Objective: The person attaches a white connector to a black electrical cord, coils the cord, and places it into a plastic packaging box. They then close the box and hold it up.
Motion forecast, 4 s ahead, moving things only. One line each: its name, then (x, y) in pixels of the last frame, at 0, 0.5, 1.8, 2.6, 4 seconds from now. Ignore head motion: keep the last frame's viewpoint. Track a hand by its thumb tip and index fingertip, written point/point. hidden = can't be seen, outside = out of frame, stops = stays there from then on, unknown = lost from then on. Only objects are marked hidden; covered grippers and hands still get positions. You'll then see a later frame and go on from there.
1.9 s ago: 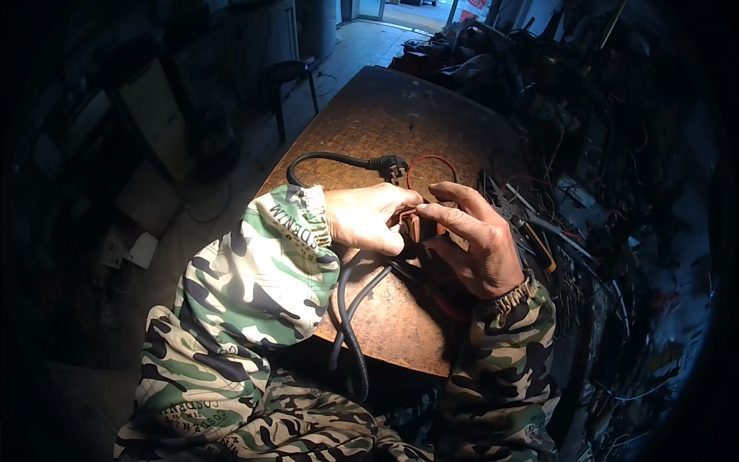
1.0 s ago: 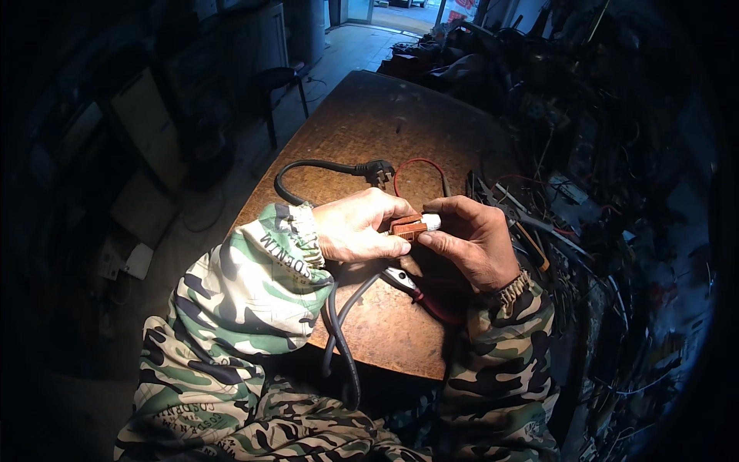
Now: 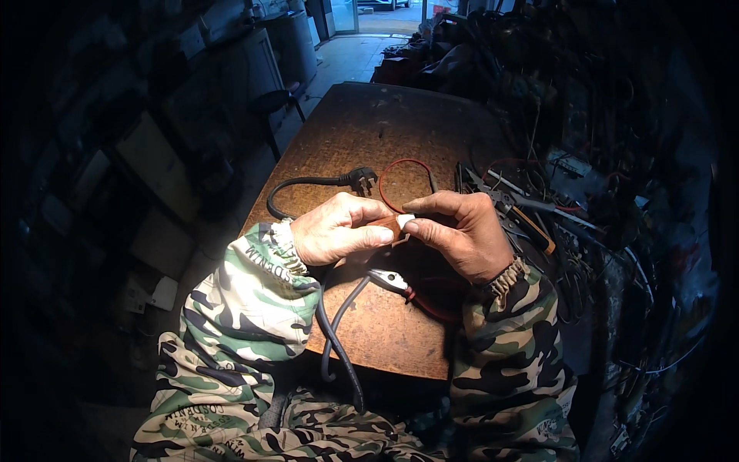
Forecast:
black power cord with plug and brown-white connector: (321, 300) (328, 307) (343, 281) (335, 284) (326, 285)
left hand: (395, 236)/(398, 239) (393, 236)/(401, 215) (381, 239)/(400, 212) (391, 229)/(400, 207) (386, 206)/(385, 212)
right hand: (407, 225)/(405, 213) (404, 240)/(404, 215) (399, 242)/(405, 222) (399, 221)/(401, 209) (426, 192)/(419, 189)

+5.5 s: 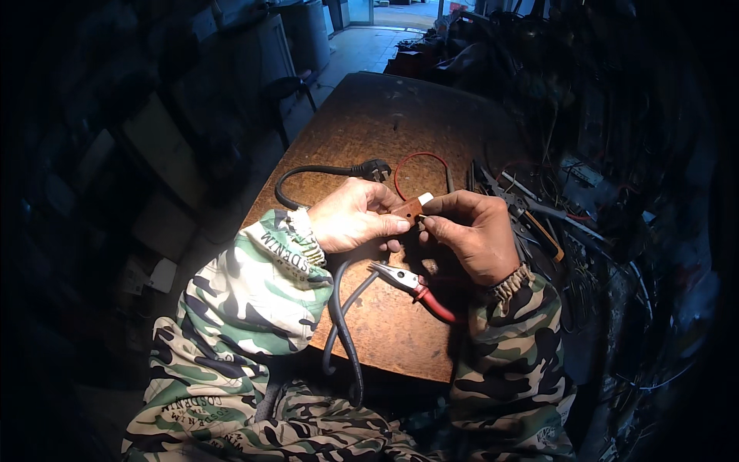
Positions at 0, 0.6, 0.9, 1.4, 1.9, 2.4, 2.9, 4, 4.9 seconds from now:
black power cord with plug and brown-white connector: (337, 283) (341, 290) (341, 290) (341, 288) (343, 289) (343, 291) (331, 265) (332, 272) (345, 298)
left hand: (409, 223)/(406, 219) (409, 234)/(406, 219) (413, 237)/(408, 219) (413, 235)/(413, 218) (416, 239)/(419, 224) (416, 238)/(420, 223) (386, 177)/(396, 178) (399, 184)/(401, 184) (413, 215)/(417, 178)
right hand: (428, 218)/(421, 209) (422, 229)/(419, 218) (421, 232)/(423, 223) (419, 216)/(438, 212) (420, 223)/(426, 216) (423, 217)/(423, 207) (482, 203)/(482, 196) (445, 204)/(447, 198) (444, 201)/(445, 191)

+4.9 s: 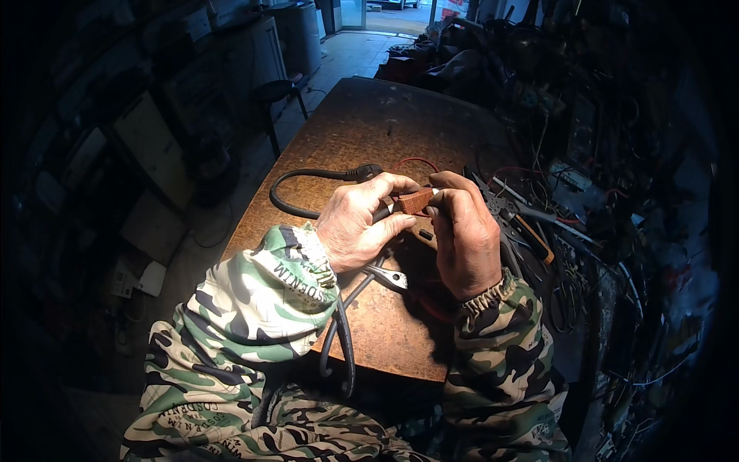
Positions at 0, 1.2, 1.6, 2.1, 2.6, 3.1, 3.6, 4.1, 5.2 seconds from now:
black power cord with plug and brown-white connector: (339, 303) (350, 293) (345, 293) (345, 289) (350, 301) (346, 291) (345, 293) (347, 270) (350, 267)
red-handled screwdriver: (467, 233) (467, 233) (467, 233) (467, 233) (467, 233) (467, 233) (467, 233) (467, 233) (445, 216)
left hand: (407, 220)/(411, 183) (412, 203)/(423, 204) (413, 203)/(429, 200) (410, 202)/(408, 190) (411, 204)/(419, 192) (406, 216)/(407, 194) (407, 221)/(416, 203) (388, 189)/(387, 180) (384, 197)/(374, 185)
right hand: (438, 206)/(439, 196) (428, 209)/(432, 208) (434, 202)/(439, 203) (431, 211)/(426, 206) (422, 207)/(420, 203) (412, 225)/(416, 206) (415, 228)/(412, 205) (493, 178)/(490, 177) (462, 232)/(472, 218)

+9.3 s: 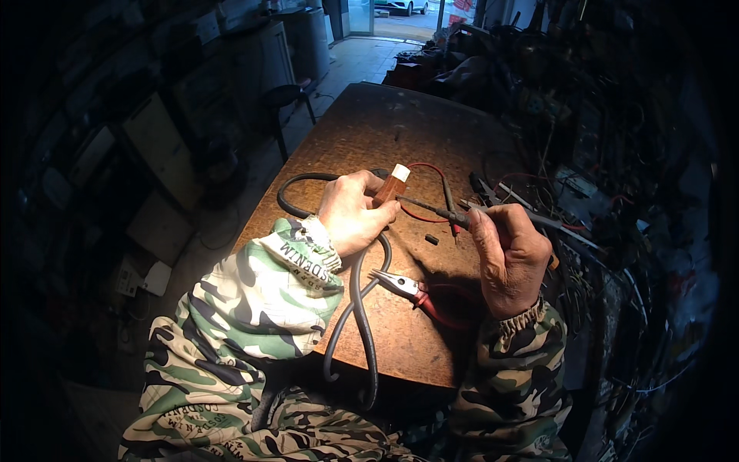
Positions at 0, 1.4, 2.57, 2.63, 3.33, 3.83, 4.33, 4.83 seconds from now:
black power cord with plug and brown-white connector: (354, 278) (338, 274) (341, 245) (334, 234) (332, 334) (383, 385) (382, 390) (380, 374)
red-handled screwdriver: (457, 218) (491, 212) (482, 221) stops
red-handled needle-nose pliers: (420, 293) (420, 293) (457, 283) (466, 264) (486, 238) stops
left hand: (393, 205)/(379, 190) (362, 182)/(346, 162) (349, 148)/(333, 130) (339, 141)/(325, 119) (298, 282)/(317, 262) (330, 364)/(350, 332) (371, 399)/(398, 359) (379, 391)/(392, 361)
right hand: (471, 223)/(482, 215) (495, 221)/(511, 215) (452, 296)/(459, 272) (467, 275)/(475, 251) (343, 355)/(343, 332) (477, 364)/(471, 345) (431, 357)/(432, 333) (379, 373)/(396, 339)

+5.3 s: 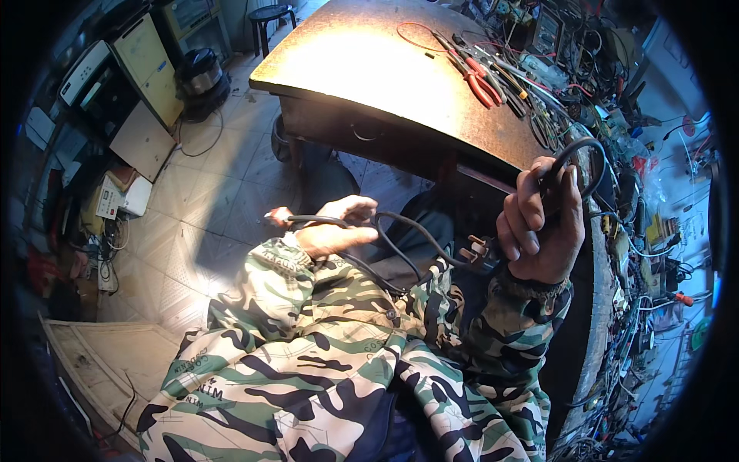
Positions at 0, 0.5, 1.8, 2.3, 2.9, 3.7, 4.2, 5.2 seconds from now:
black power cord with plug and brown-white connector: (421, 233) (413, 202) (384, 203) (432, 226) (413, 225) (391, 228) (362, 232) (340, 230)
left hand: (371, 230)/(375, 208) (381, 190)/(378, 182) (262, 119)/(275, 139) (322, 183)/(359, 204) (341, 192)/(356, 178) (392, 255)/(389, 247) (380, 269)/(393, 249) (340, 219)/(349, 201)
right hand: (576, 173)/(536, 164) (465, 202)/(452, 196) (365, 230)/(373, 203) (422, 208)/(415, 194) (407, 207)/(405, 205) (389, 217)/(382, 209) (373, 226)/(357, 206) (352, 264)/(336, 254)

